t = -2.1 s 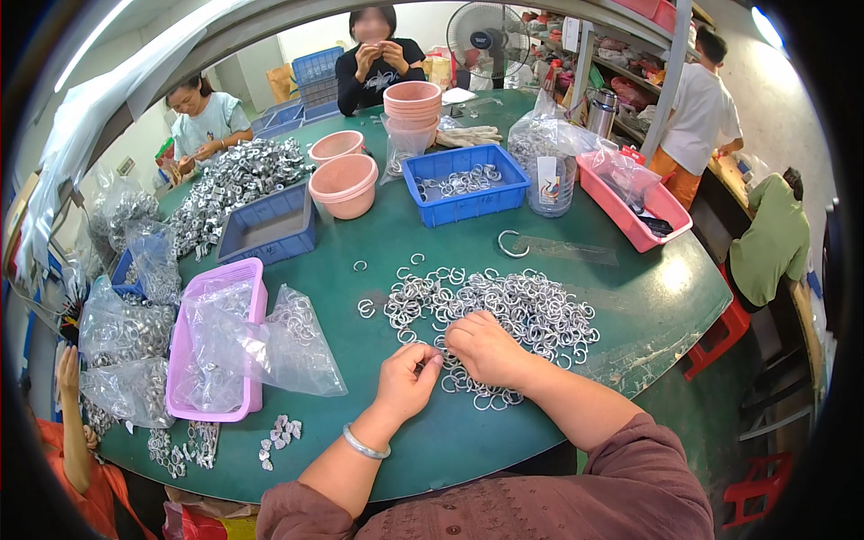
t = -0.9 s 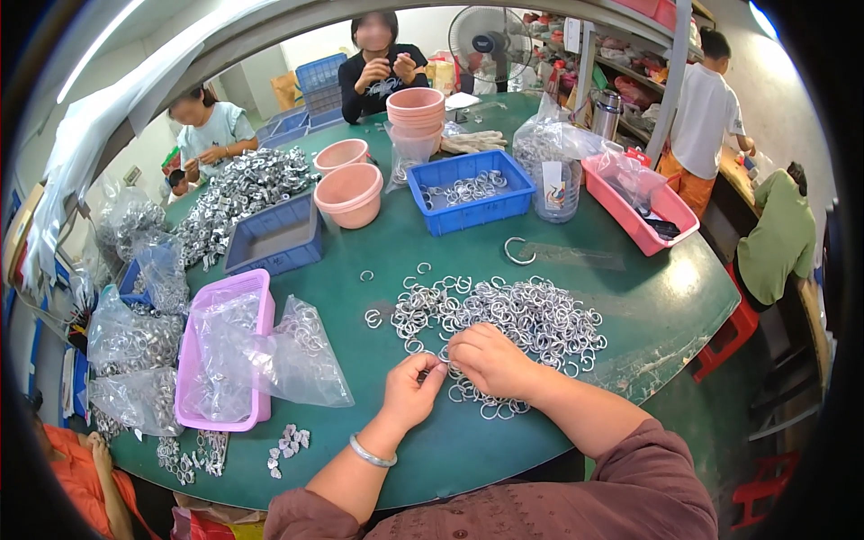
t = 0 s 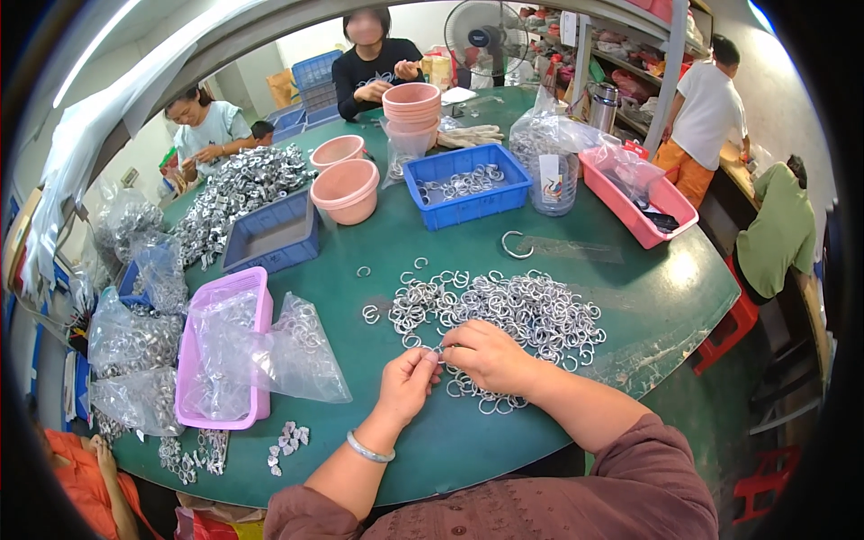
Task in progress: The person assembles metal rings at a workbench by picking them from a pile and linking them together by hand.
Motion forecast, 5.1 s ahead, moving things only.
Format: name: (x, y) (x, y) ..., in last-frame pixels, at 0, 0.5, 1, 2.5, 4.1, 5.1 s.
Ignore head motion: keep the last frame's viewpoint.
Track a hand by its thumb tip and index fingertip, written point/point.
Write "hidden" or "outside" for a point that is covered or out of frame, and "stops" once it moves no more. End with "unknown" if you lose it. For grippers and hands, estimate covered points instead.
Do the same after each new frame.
right hand: (458, 365)/(446, 357) (454, 362)/(450, 346) (454, 362)/(453, 349) (454, 360)/(455, 349) (456, 359)/(454, 349) (461, 354)/(458, 340)

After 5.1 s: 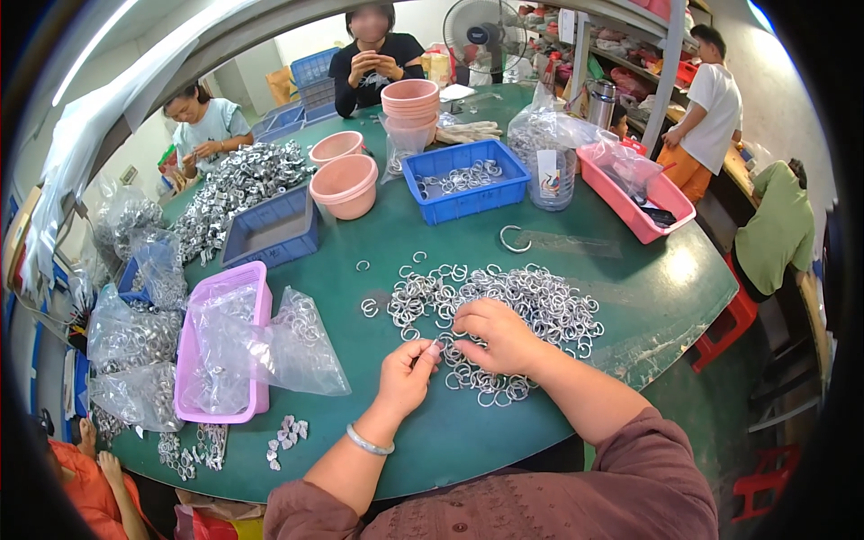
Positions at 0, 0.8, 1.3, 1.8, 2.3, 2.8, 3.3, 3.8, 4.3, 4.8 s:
right hand: (460, 346)/(457, 333) outside outside outside/(279, 531) outside/(336, 528) (479, 357)/(461, 324) (454, 351)/(451, 333) (453, 361)/(452, 353) (453, 356)/(451, 348) (456, 349)/(456, 343)

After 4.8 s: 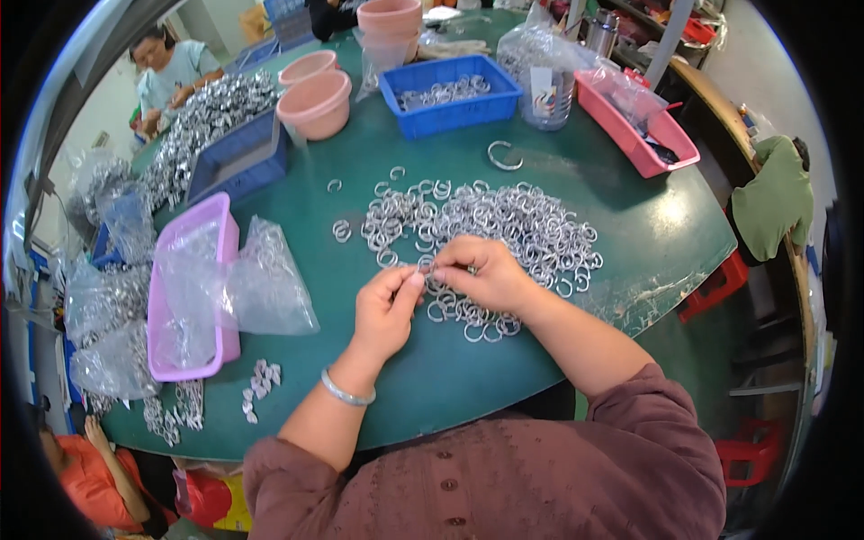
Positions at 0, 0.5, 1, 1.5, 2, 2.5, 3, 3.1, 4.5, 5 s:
small silver open metal ring: (425, 270) (427, 270) (425, 270) (426, 277) (433, 156) hidden hidden hidden hidden hidden
right hand: (439, 277)/(438, 271) (440, 275)/(439, 269) (440, 276)/(441, 271) (439, 282)/(438, 274) (438, 156)/(439, 158) (436, 202)/(431, 191) (447, 286)/(442, 271) (446, 283)/(443, 272) (442, 279)/(436, 270) (445, 279)/(436, 272)

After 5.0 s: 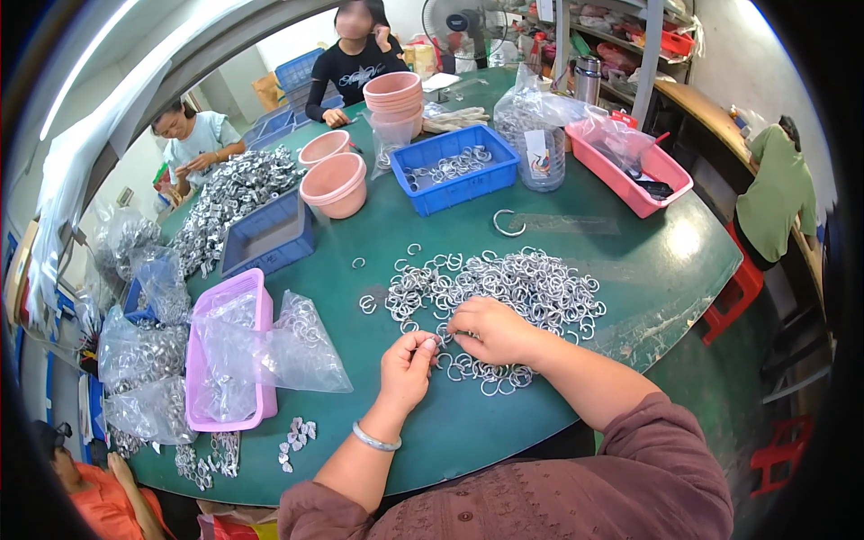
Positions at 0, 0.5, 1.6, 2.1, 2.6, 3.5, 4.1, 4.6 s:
small silver open metal ring: (444, 332) (442, 335) (441, 340) (444, 337) (446, 334) (461, 325) (444, 330) (444, 333)
left hand: (431, 340)/(437, 340) (433, 342)/(439, 341) (445, 349)/(443, 340) (442, 348)/(442, 348) (443, 347)/(443, 345) (447, 352)/(445, 351) (438, 343)/(441, 344) (437, 343)/(441, 345)

